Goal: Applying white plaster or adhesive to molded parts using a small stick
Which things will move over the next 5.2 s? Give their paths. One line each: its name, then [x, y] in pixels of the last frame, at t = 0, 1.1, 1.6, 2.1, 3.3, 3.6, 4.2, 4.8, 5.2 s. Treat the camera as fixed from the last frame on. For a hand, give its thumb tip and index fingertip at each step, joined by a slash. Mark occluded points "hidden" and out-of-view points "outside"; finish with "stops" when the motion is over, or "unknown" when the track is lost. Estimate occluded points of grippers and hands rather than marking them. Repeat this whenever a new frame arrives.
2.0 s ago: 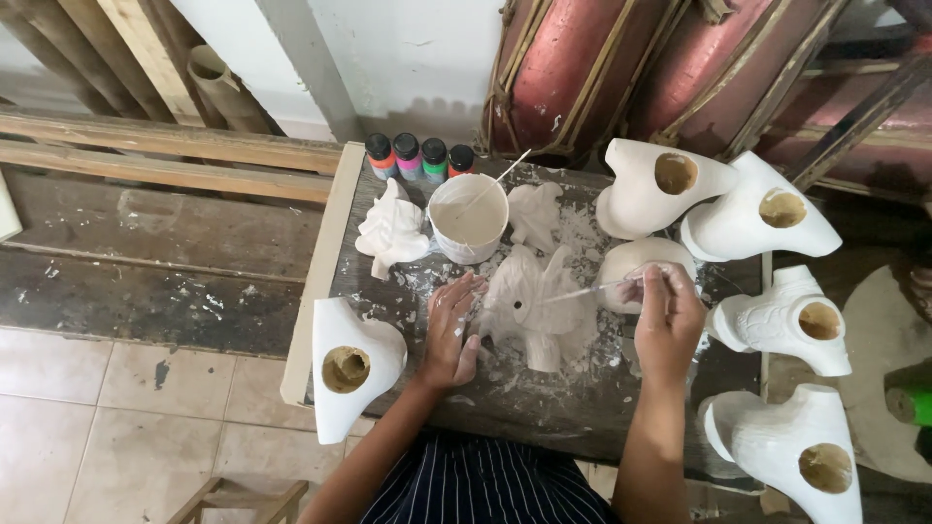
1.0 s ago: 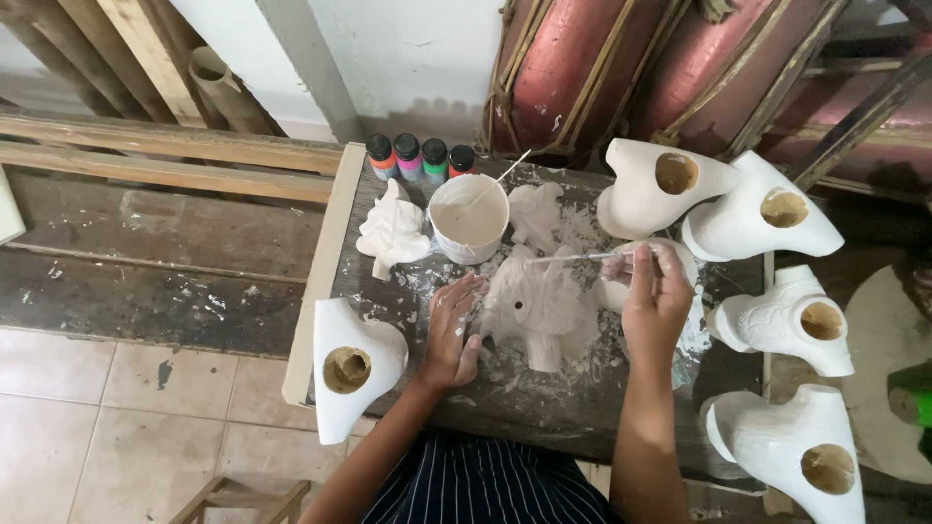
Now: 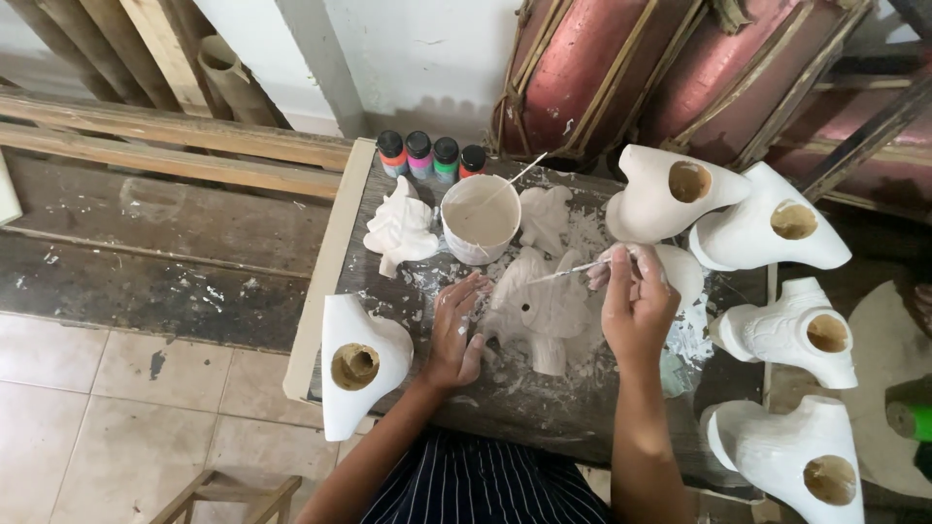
thin plaster-coated brush stick: [575, 269] [573, 278] [570, 282] [566, 306] [576, 288] [571, 301] [569, 294] [572, 279] [569, 281]
right hand: [620, 251]/[606, 258] [614, 262]/[596, 275] [609, 273]/[593, 278] [601, 294]/[584, 300] [621, 280]/[602, 285] [605, 281]/[590, 291] [602, 272]/[588, 280] [610, 269]/[592, 276] [601, 269]/[585, 274]

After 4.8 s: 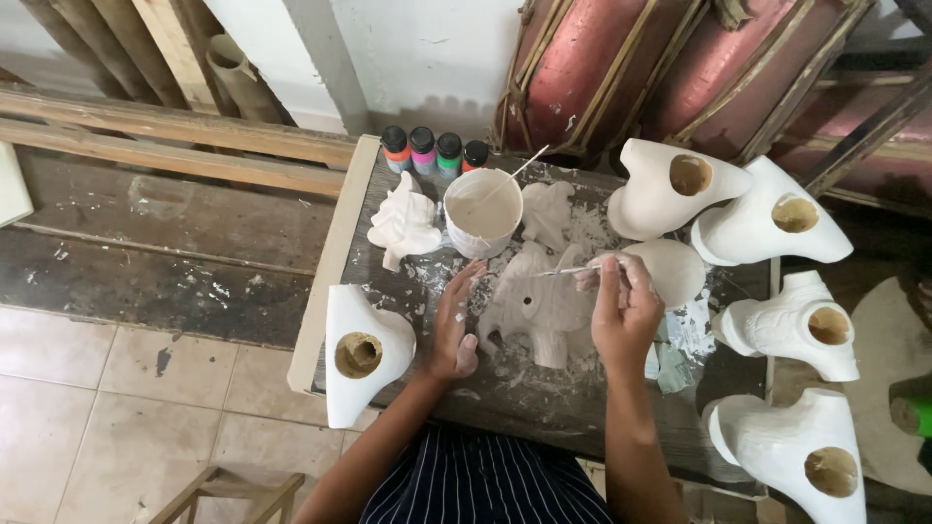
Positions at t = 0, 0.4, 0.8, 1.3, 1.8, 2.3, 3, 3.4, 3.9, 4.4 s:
thin plaster-coated brush stick: [574, 271] [571, 272] [568, 270] [563, 270] [567, 285] [587, 269] [582, 286] [587, 286] [593, 292] [592, 300]
right hand: [612, 260]/[594, 268] [602, 260]/[587, 265] [593, 259]/[582, 262] [578, 259]/[571, 263] [596, 263]/[584, 275] [625, 257]/[607, 267] [622, 258]/[606, 271] [646, 270]/[627, 272] [647, 272]/[629, 277] [642, 280]/[624, 286]

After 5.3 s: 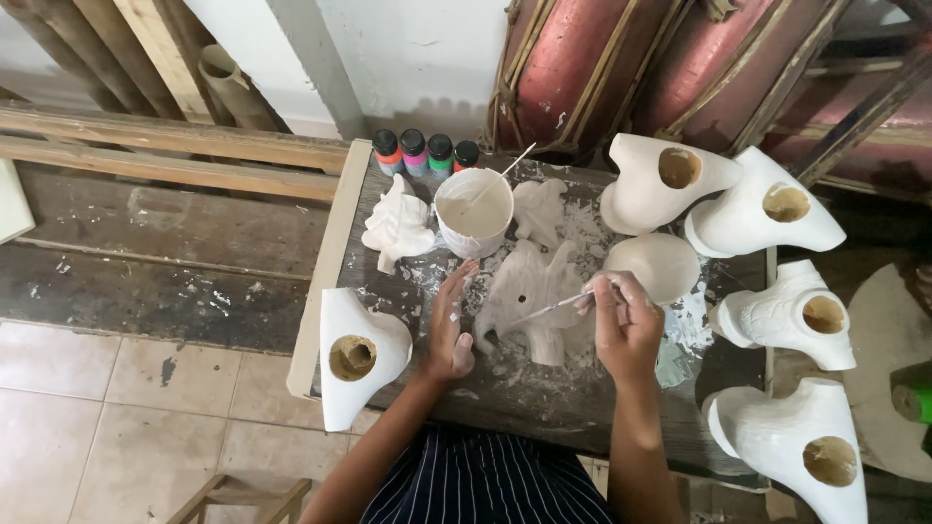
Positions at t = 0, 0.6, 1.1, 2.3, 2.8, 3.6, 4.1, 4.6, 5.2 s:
thin plaster-coated brush stick: [561, 304] [599, 309] [607, 301] [612, 330] [612, 331] [615, 333] [616, 330] [611, 307] [612, 316]
right hand: [598, 279]/[584, 295] [640, 287]/[623, 295] [661, 292]/[643, 291] [660, 316]/[638, 326] [666, 318]/[643, 325] [678, 318]/[653, 328] [678, 320]/[652, 328] [682, 308]/[669, 308] [682, 300]/[663, 305]

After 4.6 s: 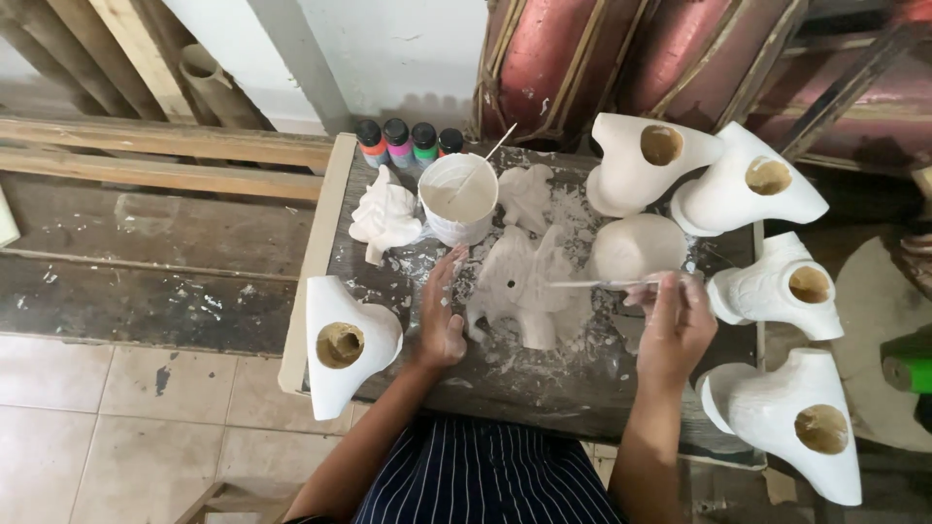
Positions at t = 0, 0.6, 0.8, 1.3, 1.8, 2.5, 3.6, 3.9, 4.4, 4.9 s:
thin plaster-coated brush stick: [601, 284] [603, 294] [614, 269] [611, 252] [596, 253] [594, 258] [569, 225] [576, 237] [609, 254] [603, 277]
right hand: [672, 281]/[659, 282] [672, 274]/[653, 281] [678, 268]/[657, 270] [678, 254]/[653, 259] [660, 251]/[641, 252] [651, 245]/[631, 250] [590, 204]/[585, 214] [610, 216]/[597, 226] [672, 259]/[655, 257] [674, 274]/[649, 279]

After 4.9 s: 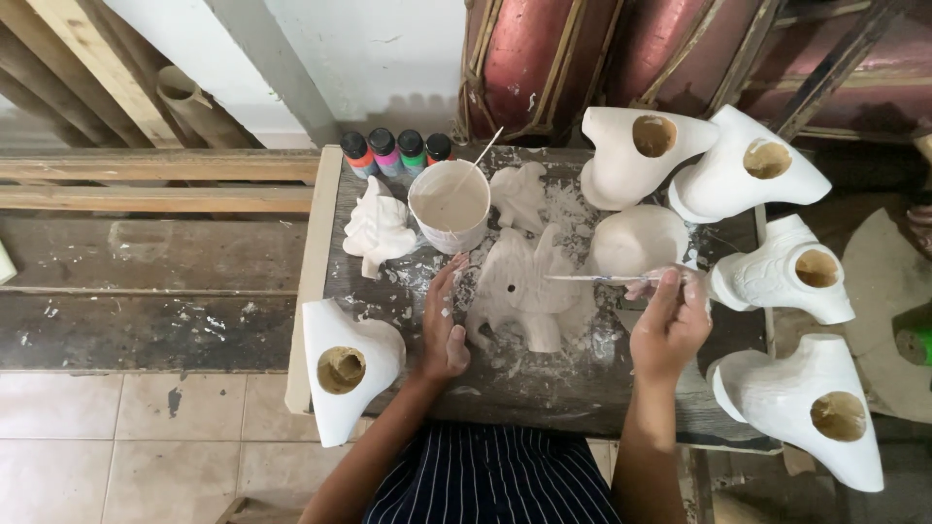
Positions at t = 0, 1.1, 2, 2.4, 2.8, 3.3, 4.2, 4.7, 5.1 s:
thin plaster-coated brush stick: [604, 278] [611, 280] [602, 251] [591, 283] [595, 247] [586, 234] [568, 241] [557, 262] [548, 268]
right hand: [678, 271]/[652, 277] [669, 256]/[649, 269] [662, 251]/[641, 251] [653, 249]/[633, 253] [648, 238]/[628, 241] [635, 221]/[616, 225] [602, 214]/[581, 233] [574, 229]/[571, 243] [577, 243]/[562, 258]

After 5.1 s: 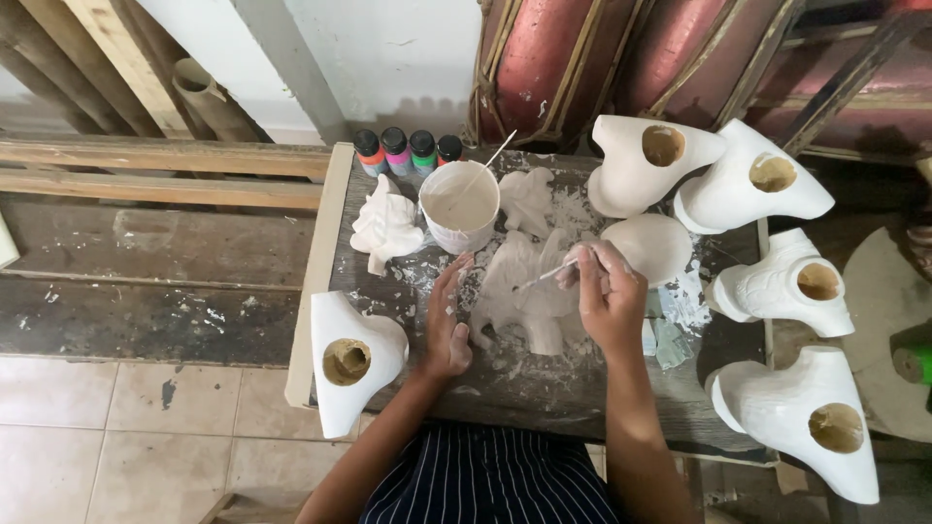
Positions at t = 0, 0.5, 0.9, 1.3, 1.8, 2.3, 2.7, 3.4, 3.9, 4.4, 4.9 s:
thin plaster-coated brush stick: [552, 272] [553, 279] [542, 293] [545, 304] [580, 272] [577, 263] [569, 254] [588, 274] [594, 292] [603, 285] [622, 281]
right hand: [581, 248]/[566, 262] [570, 263]/[554, 277] [558, 278]/[546, 294] [593, 271]/[572, 282] [627, 259]/[600, 266] [618, 252]/[594, 260] [627, 249]/[603, 251] [646, 254]/[623, 262] [657, 258]/[633, 268] [671, 257]/[648, 263] [697, 272]/[667, 279]

